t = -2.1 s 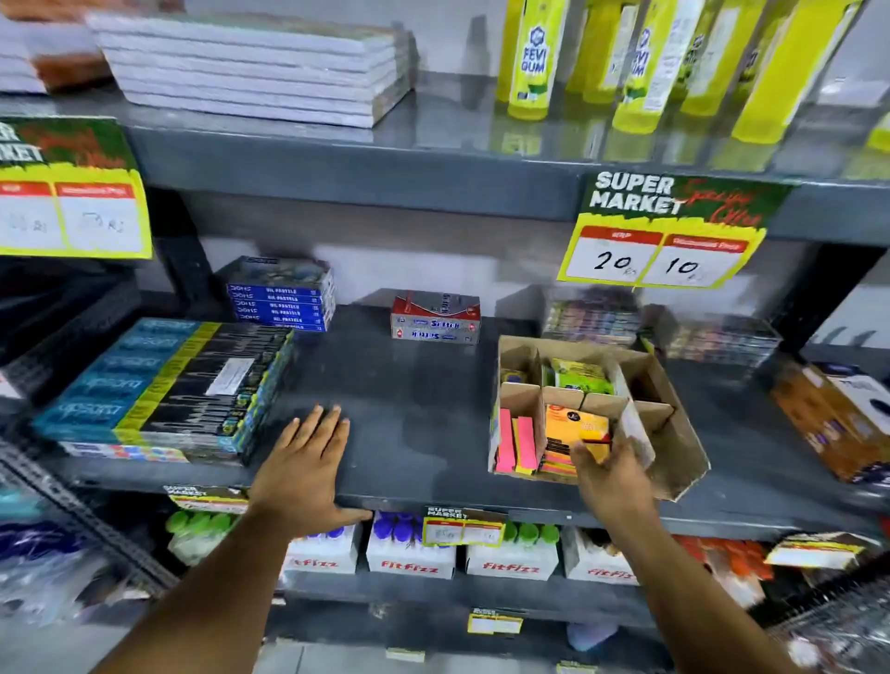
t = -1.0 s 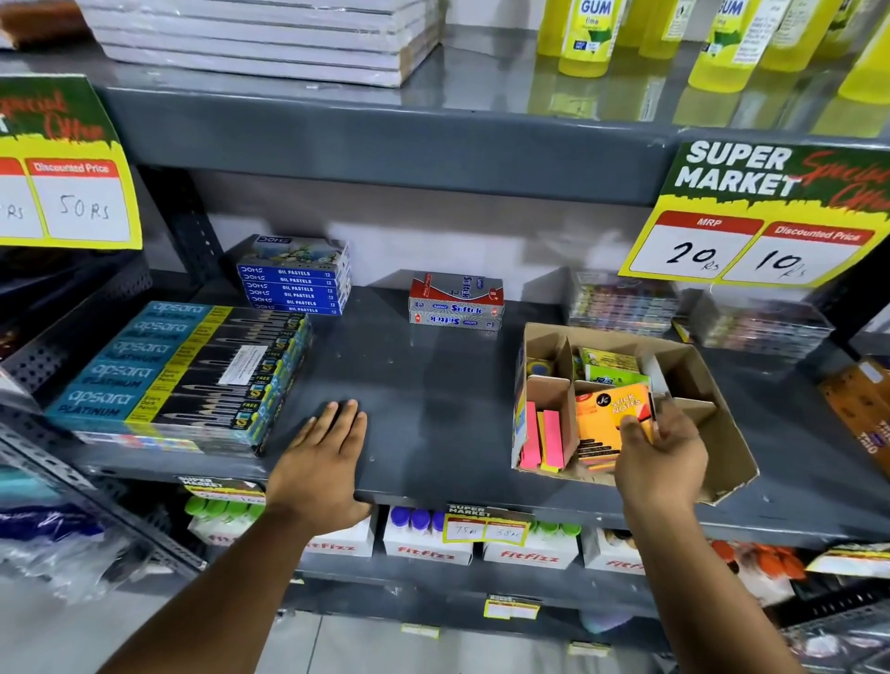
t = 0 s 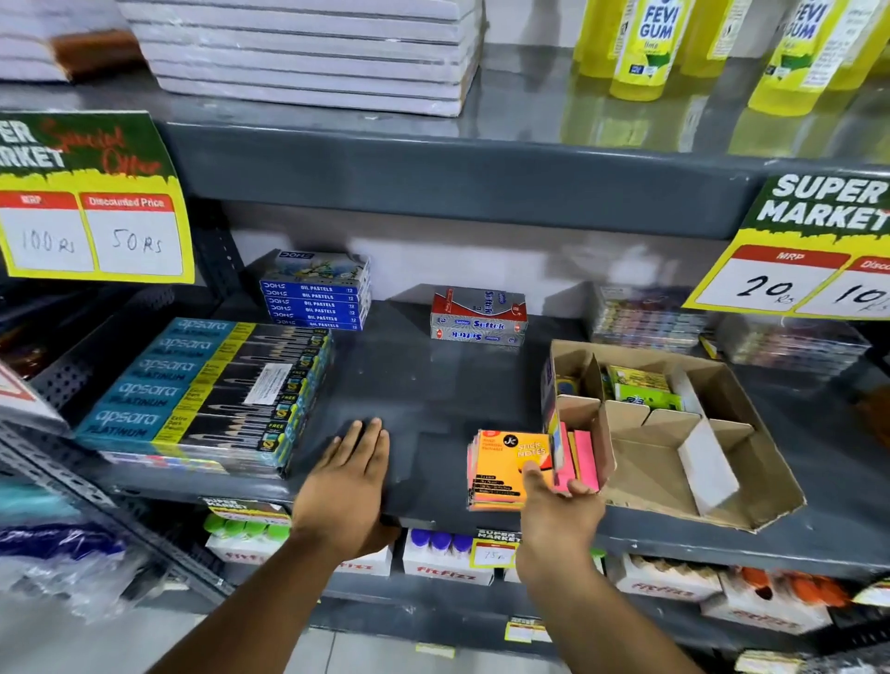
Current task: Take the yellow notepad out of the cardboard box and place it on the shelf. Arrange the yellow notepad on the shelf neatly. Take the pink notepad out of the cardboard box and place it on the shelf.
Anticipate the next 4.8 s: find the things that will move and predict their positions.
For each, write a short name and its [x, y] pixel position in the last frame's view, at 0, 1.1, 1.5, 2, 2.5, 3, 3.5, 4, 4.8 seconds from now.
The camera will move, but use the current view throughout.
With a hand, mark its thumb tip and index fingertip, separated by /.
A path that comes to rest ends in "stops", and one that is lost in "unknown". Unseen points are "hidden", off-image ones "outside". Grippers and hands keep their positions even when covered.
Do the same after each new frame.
orange notepad: [513, 466] [504, 452] [424, 460] [428, 470] stops
pink notepad: hidden [500, 497] [500, 497] [495, 483] [498, 429] [500, 410] stops
yellow notepad: hidden hidden hidden hidden [510, 477] [510, 477] [508, 476] [470, 402] [434, 400]
left hand: [393, 533]/[374, 448] [386, 508]/[372, 420] [377, 518]/[370, 429] [387, 509]/[372, 422] [391, 508]/[372, 421] [389, 507]/[373, 418] [390, 511]/[371, 417] [386, 506]/[372, 420] [386, 510]/[374, 425]
right hand: [524, 468]/[558, 475] [486, 491]/[481, 408] [411, 498]/[411, 415] [487, 502]/[469, 406] [505, 459]/[487, 374] [508, 434]/[491, 392] [511, 523]/[481, 438] [468, 436]/[443, 366] [444, 409]/[430, 345]

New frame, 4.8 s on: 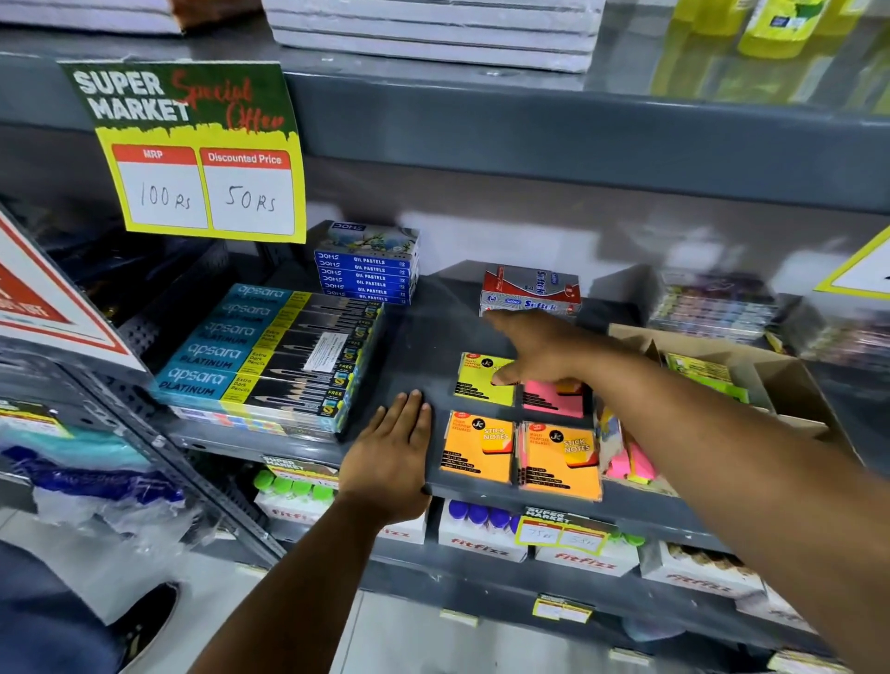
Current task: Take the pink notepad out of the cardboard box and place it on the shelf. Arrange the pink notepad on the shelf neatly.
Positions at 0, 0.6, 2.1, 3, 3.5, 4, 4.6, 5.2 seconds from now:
orange notepad: [560, 460] [560, 461] [478, 445] stops
pink notepad: hidden hidden [557, 463] [553, 384] [554, 389] stops
yellow notepad: hidden hidden hidden [552, 462] [552, 462] [554, 464] [487, 371] [486, 375]
left hand: [434, 481]/[425, 399] [434, 476]/[423, 394] [433, 481]/[425, 395] [431, 488]/[422, 403] [431, 484]/[425, 399] [426, 451]/[419, 405] [431, 478]/[424, 397] [432, 475]/[425, 396]
right hand: [499, 387]/[485, 322] [555, 501]/[522, 407] [546, 488]/[515, 383] [556, 413]/[541, 355] [549, 420]/[532, 345] [556, 504]/[524, 424] [485, 399]/[472, 339] [480, 400]/[470, 342]

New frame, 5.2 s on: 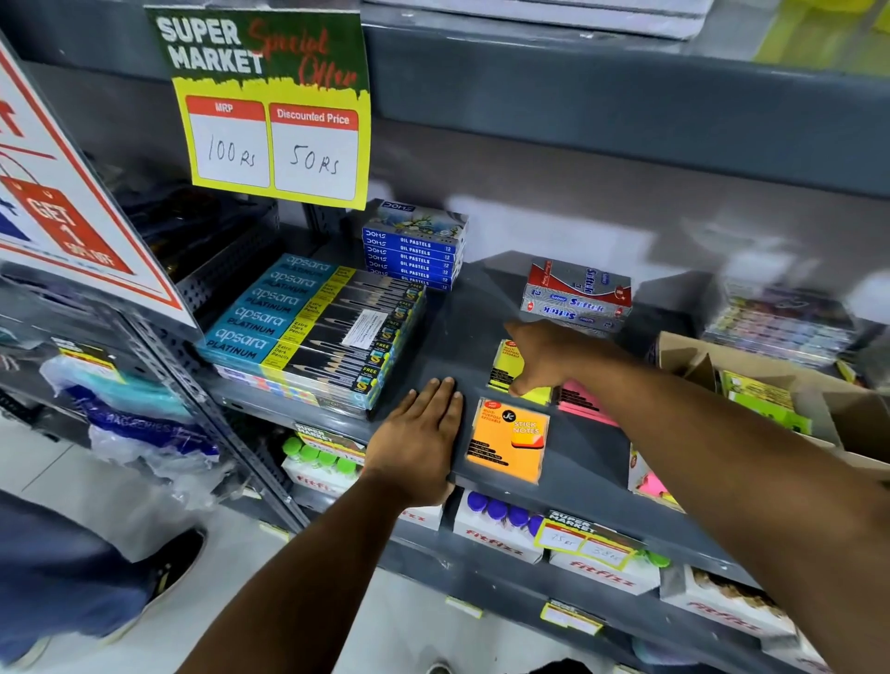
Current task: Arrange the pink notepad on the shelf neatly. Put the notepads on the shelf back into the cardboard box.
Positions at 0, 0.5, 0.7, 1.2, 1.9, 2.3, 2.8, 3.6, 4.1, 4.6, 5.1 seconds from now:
orange notepad: [508, 441] [508, 441] [508, 441] [508, 441] [508, 441] [508, 441] [504, 464] [497, 462] [686, 450] hidden hidden
pink notepad: [588, 399] [594, 392] [590, 391] [572, 355] [520, 361] [512, 414] [509, 431] [509, 432] [734, 425] [811, 497] [773, 494]
left hand: [457, 464]/[458, 384] [458, 466]/[458, 384] [460, 467]/[458, 385] [460, 467]/[459, 383] [456, 462]/[458, 382] [458, 468]/[458, 384] [455, 468]/[458, 384] [457, 474]/[458, 385] [458, 475]/[457, 384] [453, 475]/[457, 387] [446, 480]/[457, 386]
right hand: [513, 395]/[509, 335] [570, 403]/[555, 341] [594, 429]/[579, 368] [567, 385]/[555, 322] [525, 399]/[517, 341] [515, 461]/[506, 398] [502, 480]/[500, 404] [502, 480]/[510, 399] [706, 483]/[694, 374] [791, 552]/[768, 448] [746, 537]/[738, 442]

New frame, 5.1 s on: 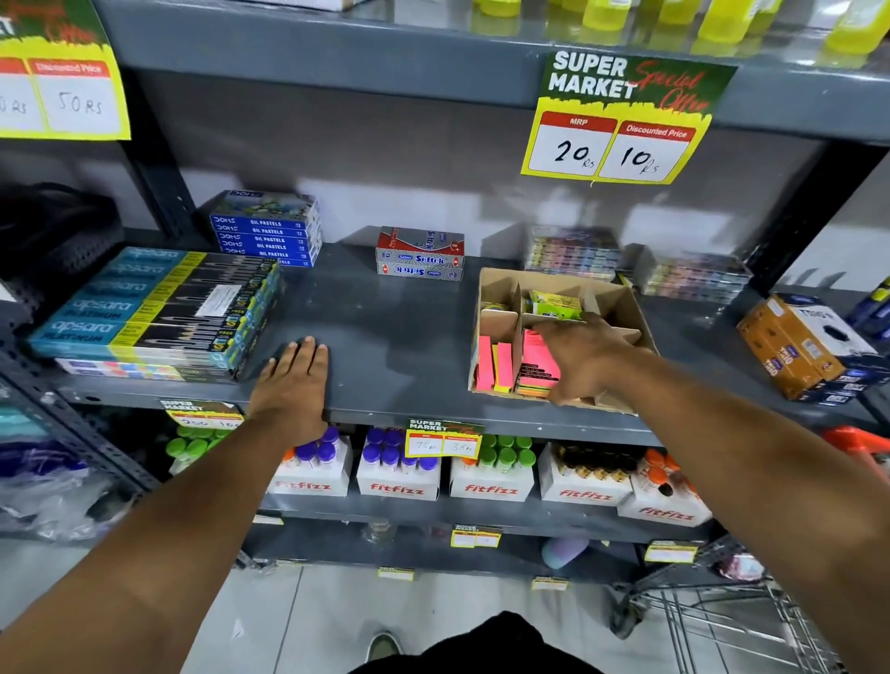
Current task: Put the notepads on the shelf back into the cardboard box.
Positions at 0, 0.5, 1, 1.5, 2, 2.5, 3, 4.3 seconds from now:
right hand: [550, 401]/[540, 337] [547, 403]/[537, 337] [545, 408]/[533, 324] [551, 374]/[562, 356] [578, 352]/[572, 358] [540, 394]/[559, 357] [540, 390]/[572, 353] [542, 378]/[577, 349]

